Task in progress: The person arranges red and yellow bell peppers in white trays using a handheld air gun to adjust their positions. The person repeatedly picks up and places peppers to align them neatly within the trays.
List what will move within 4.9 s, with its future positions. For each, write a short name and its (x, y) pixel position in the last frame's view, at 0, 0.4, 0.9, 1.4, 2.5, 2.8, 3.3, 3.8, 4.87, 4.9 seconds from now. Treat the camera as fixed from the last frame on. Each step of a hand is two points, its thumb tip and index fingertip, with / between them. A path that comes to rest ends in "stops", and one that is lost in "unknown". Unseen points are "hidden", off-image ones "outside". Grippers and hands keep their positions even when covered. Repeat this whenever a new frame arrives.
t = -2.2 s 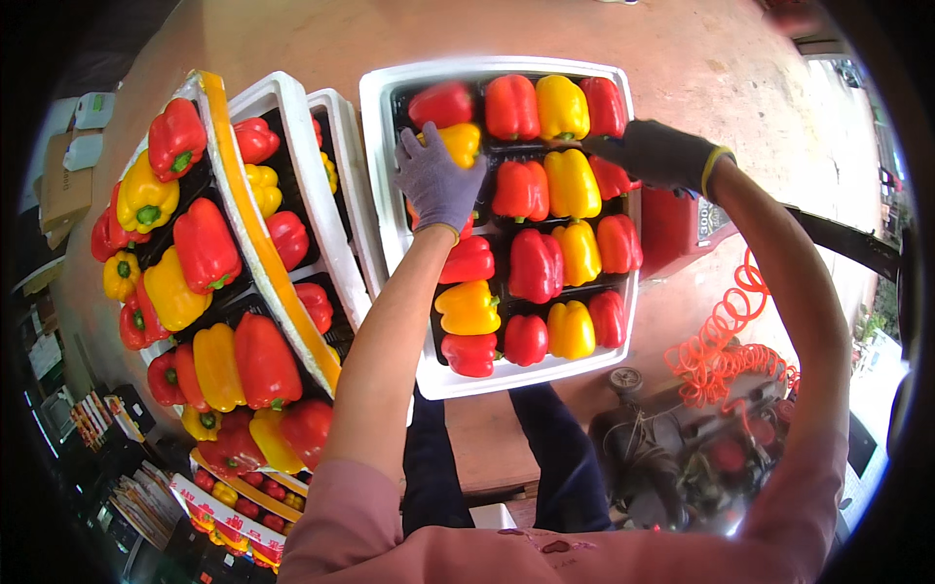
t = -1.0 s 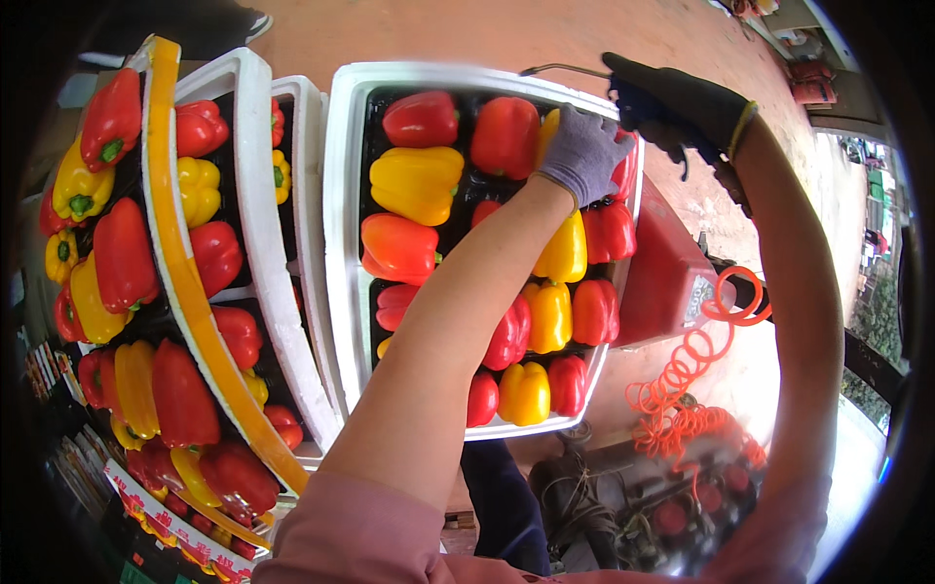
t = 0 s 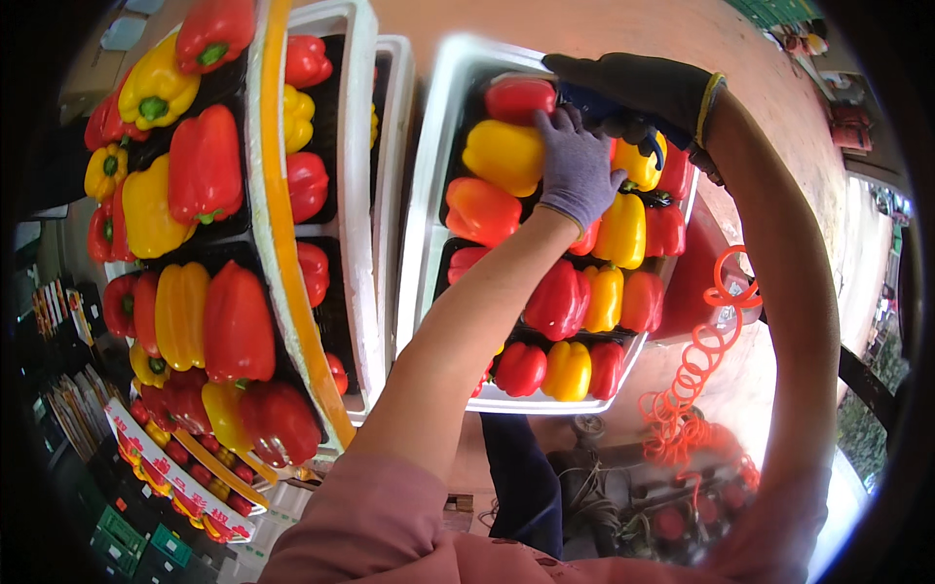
air blow gun: (596, 105) (551, 182) (485, 373) (677, 242) (741, 314) (719, 324) (716, 321) (724, 385) (605, 475) (601, 472)
orange coiled air hose: (690, 380) (659, 413) (622, 461) (675, 453) (707, 440) (697, 439) (690, 444) (693, 451) (659, 460) (659, 461)
left hand: (614, 170)/(598, 141) (564, 205)/(541, 182) (545, 420)/(537, 394) (591, 271)/(578, 238) (588, 266)/(597, 220) (618, 314)/(616, 280) (602, 334)/(618, 300) (631, 312)/(650, 272) (557, 393)/(586, 360) (557, 390)/(587, 357)
right hand: (546, 66)/(593, 123) (461, 158)/(528, 186) (454, 374)/(520, 371) (649, 212)/(689, 267) (732, 284)/(742, 334) (701, 290)/(715, 337) (698, 289)/(709, 329) (717, 367)/(719, 371) (628, 455)/(604, 477) (616, 460)/(592, 483)

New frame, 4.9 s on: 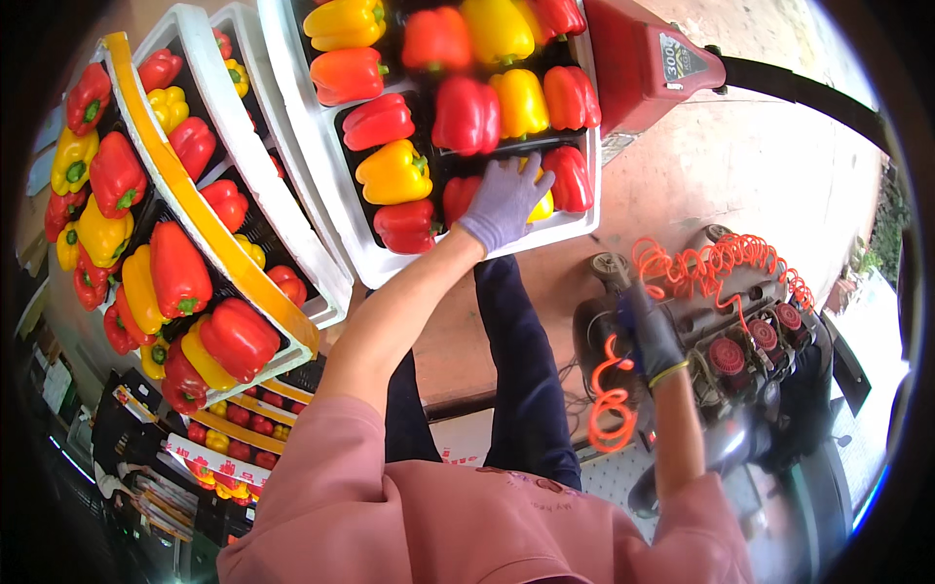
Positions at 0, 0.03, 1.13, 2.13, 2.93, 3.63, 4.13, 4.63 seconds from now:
air blow gun: (622, 304) (616, 302) (502, 201) (606, 216) (639, 38) (570, 41) (685, 117) (643, 21)
orange coiled air hose: (679, 272) (679, 273) (649, 285) (642, 315) (674, 231) (679, 218) (694, 258) (720, 196)
left hand: (528, 223)/(543, 177) (527, 221)/(545, 175) (436, 237)/(394, 203) (417, 292)/(402, 274) (352, 163)/(320, 166) (334, 144)/(320, 159) (335, 140)/(304, 147) outside
right hand: (640, 273)/(622, 307) (628, 282)/(610, 317) (489, 196)/(498, 205) (590, 223)/(586, 194) outside/(621, 39) (541, 8)/(548, 27) (671, 78)/(670, 132) outside/(642, 34)

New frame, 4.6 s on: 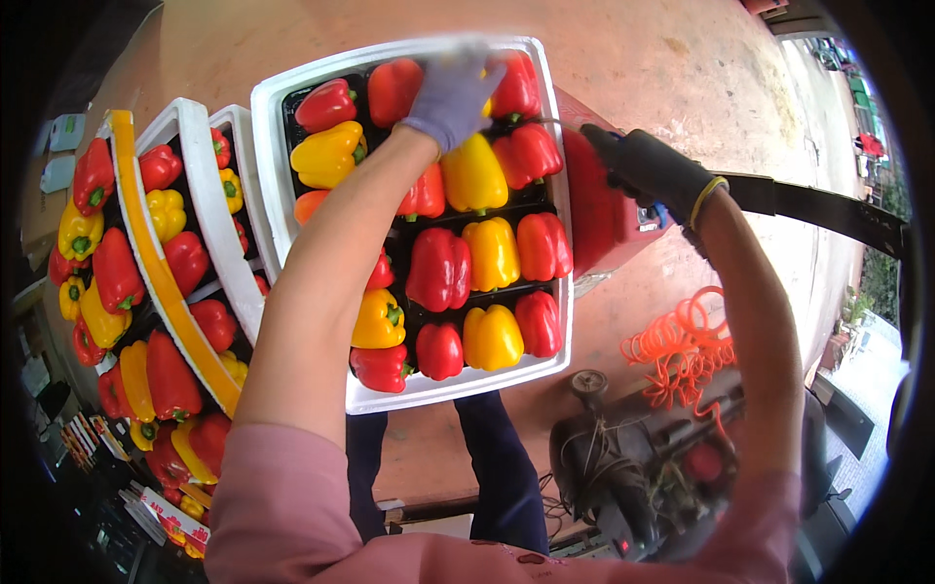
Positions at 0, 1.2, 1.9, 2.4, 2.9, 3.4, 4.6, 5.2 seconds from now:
air blow gun: (617, 164) (506, 47) (323, 184) (547, 108) (640, 164) (611, 230) (552, 366) (592, 411)
orange coiled air hose: (681, 347) (623, 293) (502, 381) (631, 374) (657, 374) (642, 391) (669, 409) (663, 396)
left hand: (483, 116)/(500, 64) (511, 101)/(524, 87) (455, 275)/(439, 249) (464, 209)/(438, 154) (498, 174)/(502, 139) (475, 286)/(460, 250) (436, 354)/(438, 337) (319, 312)/(290, 296)
right hand: (585, 131)/(616, 176) (458, 17)/(513, 64) (270, 196)/(324, 203) (496, 91)/(559, 124) (597, 124)/(645, 169) (597, 238)/(588, 221) (538, 360)/(545, 347) (579, 399)/(575, 410)

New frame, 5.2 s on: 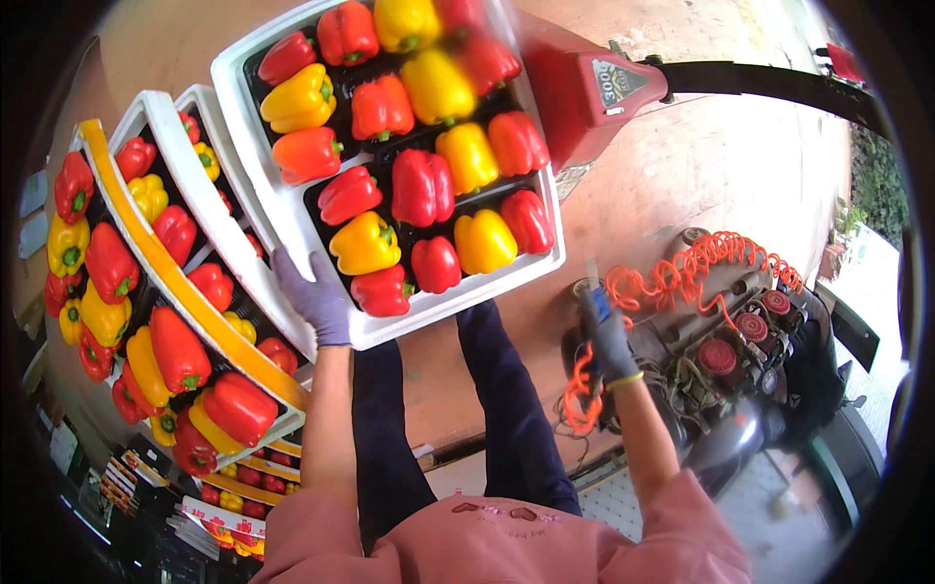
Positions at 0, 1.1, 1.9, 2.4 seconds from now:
air blow gun: (598, 304) (589, 235) (673, 333) (663, 373)
white foam tray of bell peppers: (402, 153) (403, 156) (438, 203) (293, 258)
orange coiled air hose: (665, 280) (662, 262) (702, 277) (721, 344)
left hand: (311, 252)/(281, 245) (297, 241)/(299, 234) (311, 309)/(309, 304) (197, 445)/(194, 433)
right hand: (582, 293)/(580, 305) (580, 240)/(571, 234) (658, 339)/(654, 315) (626, 396)/(633, 346)

